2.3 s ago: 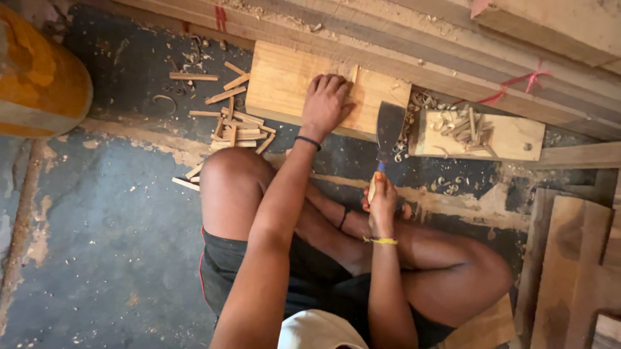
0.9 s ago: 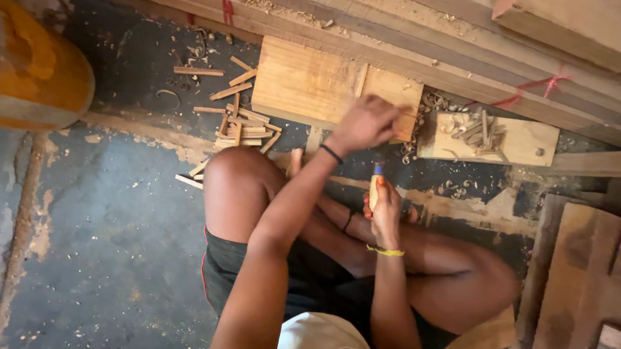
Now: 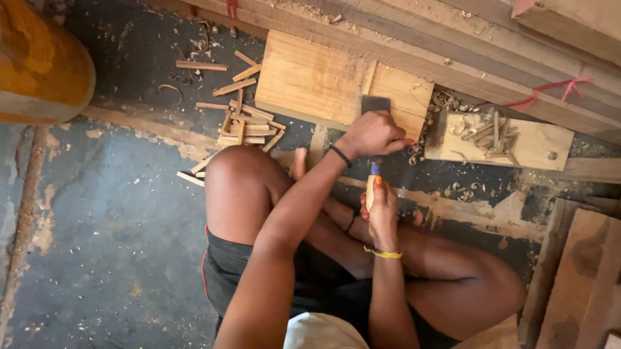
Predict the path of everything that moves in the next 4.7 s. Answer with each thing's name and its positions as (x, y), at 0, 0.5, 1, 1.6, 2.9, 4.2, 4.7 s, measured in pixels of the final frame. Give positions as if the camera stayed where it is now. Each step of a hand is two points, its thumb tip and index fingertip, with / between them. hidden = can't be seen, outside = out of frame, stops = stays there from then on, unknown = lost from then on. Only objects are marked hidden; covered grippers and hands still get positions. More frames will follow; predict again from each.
metal scraper with blue and yellow handle: (376, 155) (373, 155) (373, 149) (376, 128) (390, 144) (384, 130) (391, 140)
thin wooden strip: (370, 78) (370, 78) (370, 78) hidden (384, 70) (507, 135) (496, 137)
left hand: (409, 146)/(394, 143) (404, 141)/(387, 140) (405, 139)/(386, 136) (405, 113)/(393, 110) (367, 80)/(365, 73) (516, 137)/(508, 129) (317, 158)/(315, 153)
right hand: (380, 178)/(368, 187) (373, 178)/(361, 185) (369, 173)/(358, 181) (372, 144)/(360, 159) (383, 169)/(375, 177) (377, 167)/(375, 167) (382, 169)/(373, 170)

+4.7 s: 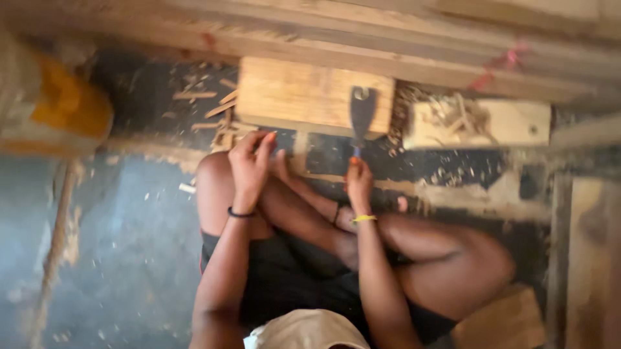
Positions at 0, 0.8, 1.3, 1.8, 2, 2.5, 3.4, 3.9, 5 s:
metal scraper with blue and yellow handle: (359, 134) (351, 126) (353, 130) (354, 134) (353, 133) (351, 131) (365, 139) (353, 143) (340, 147)
thin wooden strip: (455, 117) (441, 124) stops
thin wooden strip: (206, 125) (206, 125) (207, 114) (208, 99) hidden hidden hidden (325, 79) (325, 79)
left hand: (270, 137)/(270, 135) (175, 177)/(159, 164) (198, 120)/(201, 119) (213, 109)/(205, 104) (273, 96)/(263, 90) (337, 81)/(327, 75) (329, 93)/(322, 78) (363, 134)/(355, 124) (364, 139)/(355, 139)
right hand: (355, 161)/(349, 165) (349, 152)/(345, 160) (350, 155)/(347, 164) (350, 160)/(347, 169) (350, 161)/(346, 169) (349, 158)/(344, 169) (370, 164)/(359, 173) (357, 165)/(352, 172) (347, 167)/(341, 174)

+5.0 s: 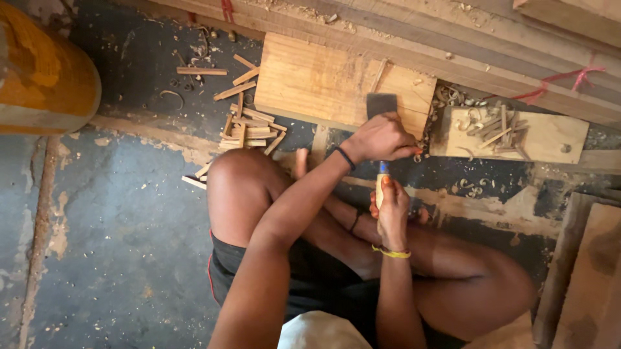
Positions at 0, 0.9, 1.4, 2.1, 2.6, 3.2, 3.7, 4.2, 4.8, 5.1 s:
metal scraper with blue and yellow handle: (383, 155) (377, 156) (374, 155) (373, 151) (374, 143) (377, 131) (378, 120) (397, 120) (408, 137) (416, 153)
left hand: (418, 155)/(404, 150) (410, 155)/(398, 149) (407, 153)/(392, 148) (409, 149)/(394, 142) (413, 135)/(403, 124) (415, 123)/(406, 113) (413, 114)/(407, 105) (411, 143)/(402, 130) (354, 144)/(348, 135) (343, 151)/(335, 144)
right hand: (388, 178)/(378, 184) (374, 177)/(364, 188) (369, 177)/(361, 187) (368, 170)/(359, 182) (370, 166)/(359, 178) (372, 152)/(361, 161) (370, 145)/(360, 159) (393, 146)/(378, 151) (399, 158)/(391, 162) (408, 164)/(398, 171)

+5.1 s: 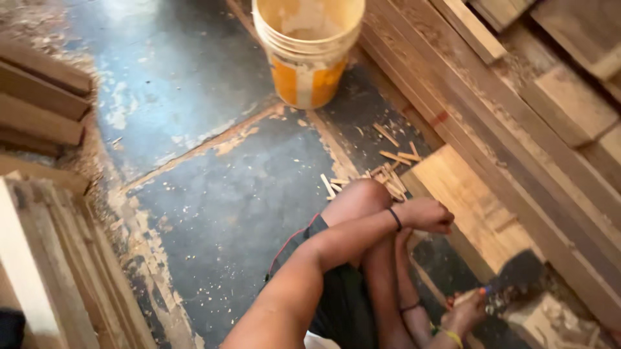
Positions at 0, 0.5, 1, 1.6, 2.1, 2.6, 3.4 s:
metal scraper with blue and yellow handle: (501, 282) (502, 289) (511, 273) (492, 262) (487, 280) (488, 285) (473, 280)
left hand: (450, 234)/(444, 227) (453, 257)/(449, 249) (459, 257)/(453, 249) (464, 245)/(461, 236) (489, 232)/(502, 220) (492, 237)/(509, 224) (510, 302)/(518, 289)
right hand: (488, 286)/(474, 287) (485, 300)/(475, 299) (494, 291)/(485, 292) (489, 284)/(476, 284) (476, 304)/(461, 301) (475, 307)/(462, 306) (457, 299)/(446, 300)

